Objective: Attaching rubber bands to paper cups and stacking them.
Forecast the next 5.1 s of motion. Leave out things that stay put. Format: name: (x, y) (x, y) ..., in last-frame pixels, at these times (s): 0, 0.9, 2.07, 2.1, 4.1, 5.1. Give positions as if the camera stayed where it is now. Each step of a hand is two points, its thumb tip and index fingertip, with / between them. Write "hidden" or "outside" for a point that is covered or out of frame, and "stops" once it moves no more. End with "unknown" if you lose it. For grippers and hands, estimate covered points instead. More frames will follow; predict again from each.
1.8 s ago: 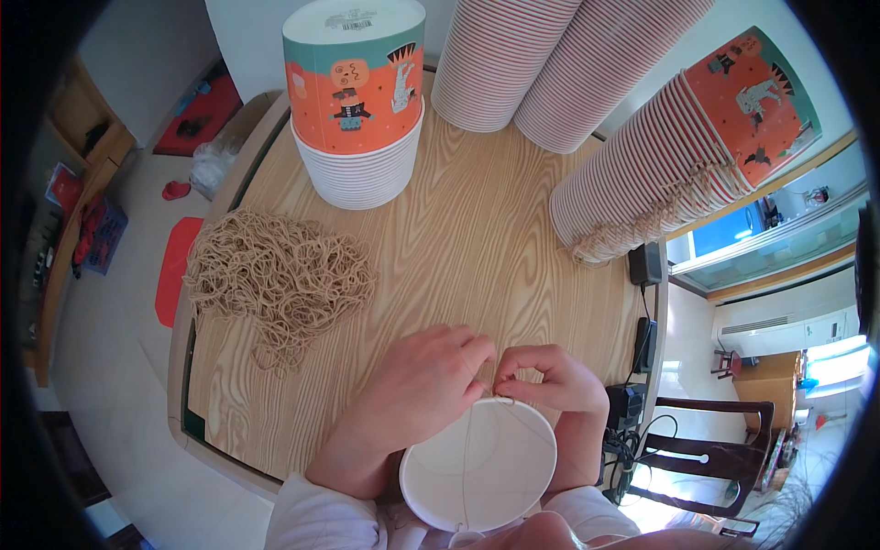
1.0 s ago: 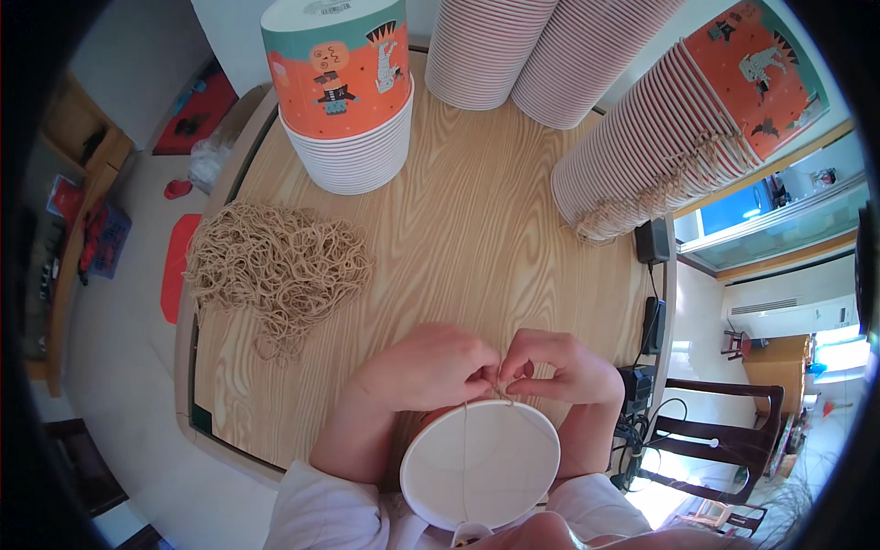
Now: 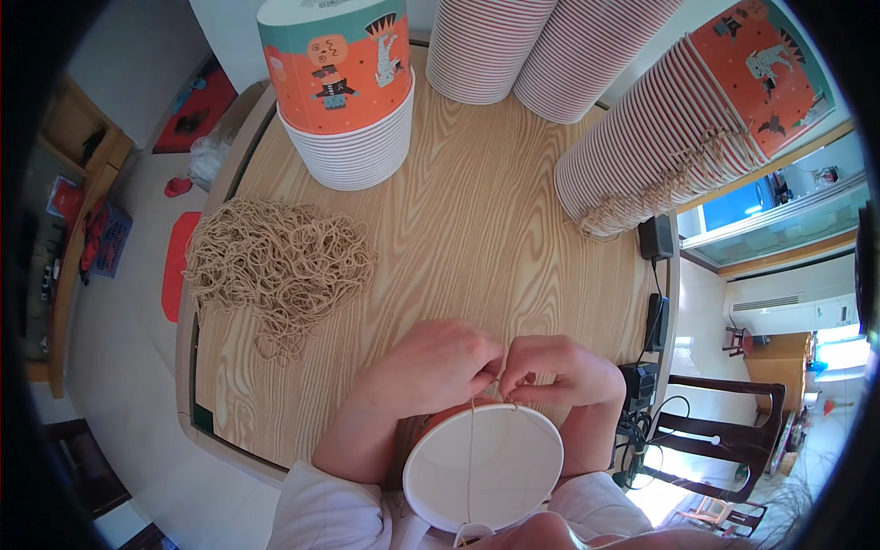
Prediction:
orange and teal paper cup with string handle: (483, 465) (475, 468) (453, 462) (453, 463) (449, 449) (459, 539)
left hand: (488, 378)/(485, 372) (495, 398)/(503, 377) (385, 446)/(387, 425) (385, 450)/(387, 430) (431, 496)/(430, 513) (446, 534)/outside
right hand: (515, 401)/(509, 396) (520, 477)/(517, 465) (525, 457)/(529, 442) (523, 455)/(526, 439) (512, 447)/(522, 396) (480, 548)/(485, 547)

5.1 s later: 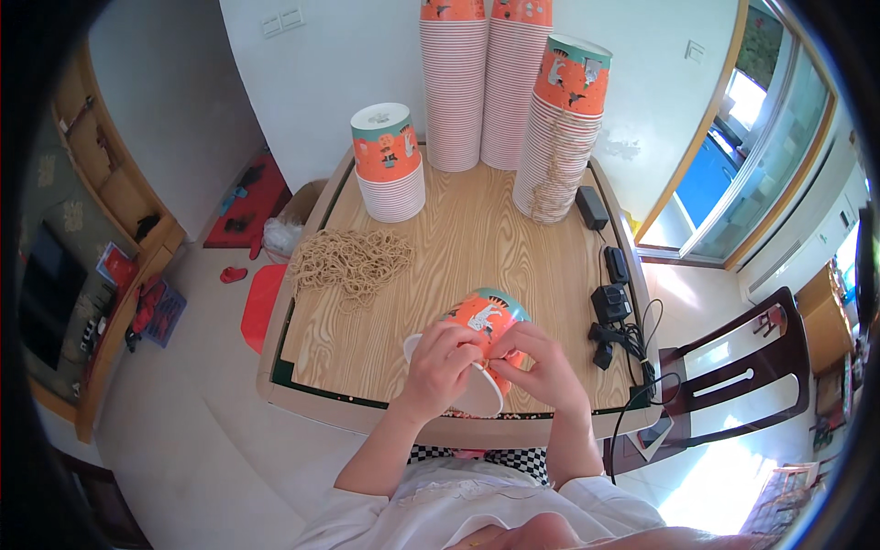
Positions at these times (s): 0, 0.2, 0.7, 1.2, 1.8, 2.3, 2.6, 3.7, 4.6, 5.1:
orange and teal paper cup with string handle: (476, 346) (475, 351) (474, 350) (468, 333) (556, 101) (584, 35) (583, 48) (572, 74) stops
left hand: (469, 357)/(475, 355) (471, 360)/(480, 356) (471, 363)/(479, 361) (456, 348)/(462, 347) (421, 316)/(424, 298) (446, 350)/(449, 345) stops
right hand: (496, 367)/(496, 355) (496, 366)/(497, 356) (496, 367)/(498, 356) (513, 317)/(517, 289) (632, 111)/(630, 103) (613, 23)/(610, 18) (620, 39)/(615, 33) (603, 61)/(596, 52) (578, 115)/(578, 108) (532, 121)/(526, 114)

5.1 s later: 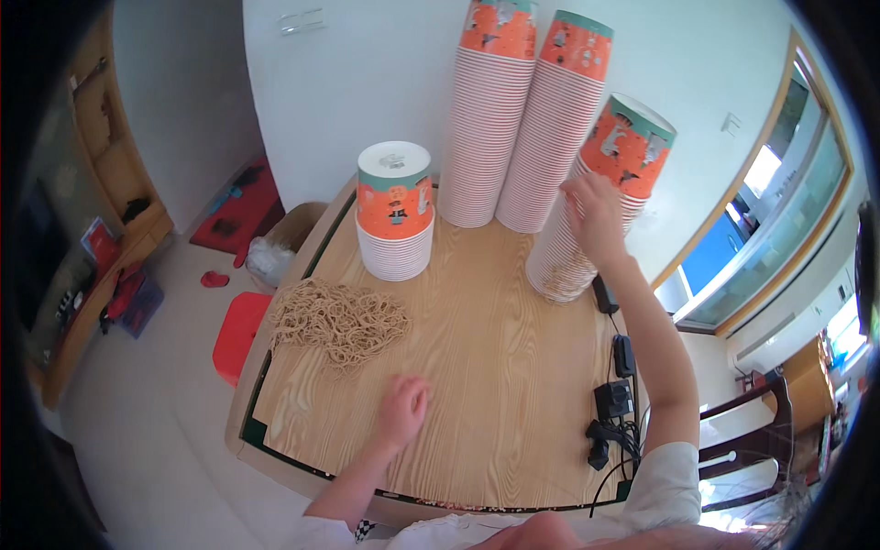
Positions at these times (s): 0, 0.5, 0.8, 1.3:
orange and teal paper cup: (395, 190) (395, 190) (389, 191) (392, 150)
left hand: (421, 393)/(423, 386) (355, 221)/(355, 219) (350, 221)/(351, 224) (347, 185)/(348, 189)
right hand: (573, 201)/(569, 191) (441, 222)/(442, 222) (433, 219)/(433, 224) (448, 179)/(444, 181)

